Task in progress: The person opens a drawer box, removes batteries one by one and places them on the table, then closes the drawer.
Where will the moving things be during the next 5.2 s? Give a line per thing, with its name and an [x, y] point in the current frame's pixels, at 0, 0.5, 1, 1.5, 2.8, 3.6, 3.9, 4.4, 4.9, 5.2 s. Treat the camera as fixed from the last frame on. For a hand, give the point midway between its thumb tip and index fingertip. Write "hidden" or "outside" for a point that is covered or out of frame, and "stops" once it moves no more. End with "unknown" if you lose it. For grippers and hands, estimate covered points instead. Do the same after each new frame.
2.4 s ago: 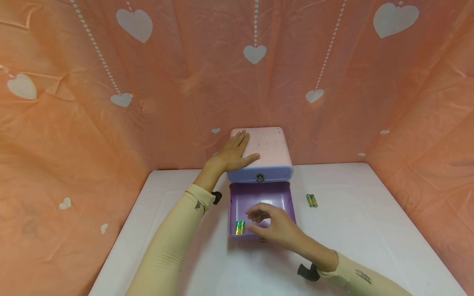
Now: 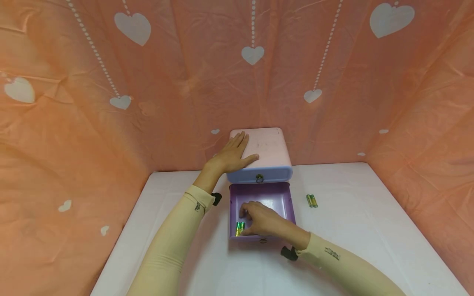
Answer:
green and gold battery: [242, 228] [242, 228] [242, 228] [243, 226] [243, 222] [244, 221] [246, 217] [249, 213] [254, 209] [259, 206]
right hand: [238, 229] [238, 229] [240, 230] [240, 229] [237, 228] [241, 225] [243, 221] [246, 216] [251, 210] [257, 208]

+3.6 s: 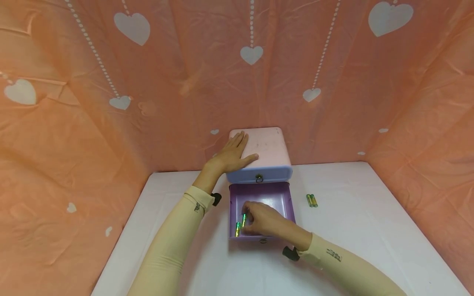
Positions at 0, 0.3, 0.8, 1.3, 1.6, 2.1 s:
green and gold battery: [244, 220] [246, 217] [249, 213] [254, 208] [259, 206] [271, 202]
right hand: [240, 225] [243, 220] [246, 216] [251, 210] [256, 207] [269, 204]

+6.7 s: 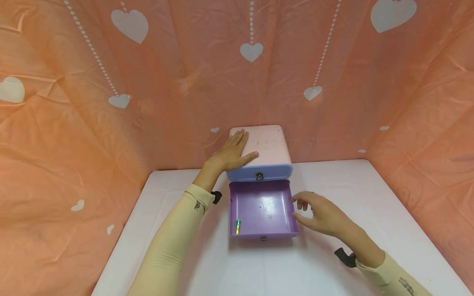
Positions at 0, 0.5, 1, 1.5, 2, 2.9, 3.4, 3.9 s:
right hand: [289, 210] [268, 214] [250, 219] [240, 222] [237, 226] stops

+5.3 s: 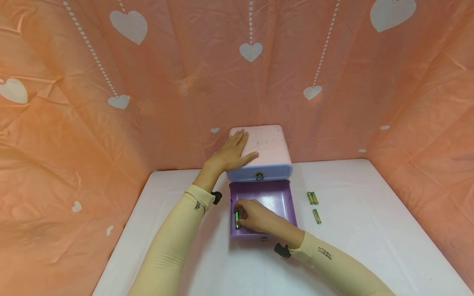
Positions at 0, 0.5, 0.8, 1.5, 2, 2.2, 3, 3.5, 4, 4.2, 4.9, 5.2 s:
green and gold battery: [238, 220] [238, 220] [238, 219] [238, 218] [239, 215] [239, 215] [243, 212] [249, 210] [257, 206] [264, 203] [290, 198] [299, 200]
right hand: [233, 219] [233, 219] [234, 219] [232, 223] [233, 219] [235, 219] [240, 215] [246, 212] [255, 207] [262, 204] [287, 200] [297, 202]

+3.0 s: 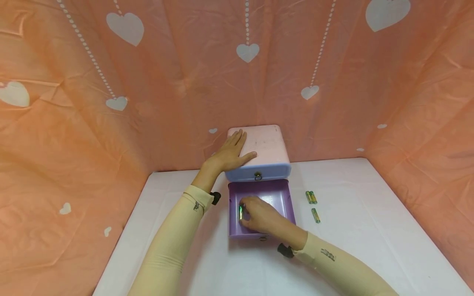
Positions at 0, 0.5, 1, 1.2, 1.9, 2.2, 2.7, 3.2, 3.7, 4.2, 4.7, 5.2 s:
green and gold battery: [241, 212] [247, 210] [255, 205] [262, 202] [288, 198] [298, 200] [308, 203] [318, 209] [319, 214] stops
right hand: [239, 215] [244, 212] [254, 207] [260, 203] [285, 199] [296, 201] [307, 205] [316, 208] [318, 215] [318, 214] [317, 215] [316, 211]

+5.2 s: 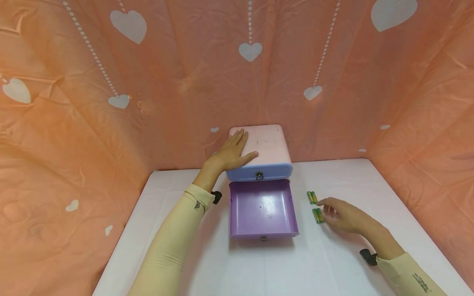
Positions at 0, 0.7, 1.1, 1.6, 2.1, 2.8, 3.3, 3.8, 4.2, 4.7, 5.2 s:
right hand: [317, 213] [303, 213] [296, 219] [287, 234] [283, 248] [270, 259] [267, 256] [265, 255] [263, 254] stops

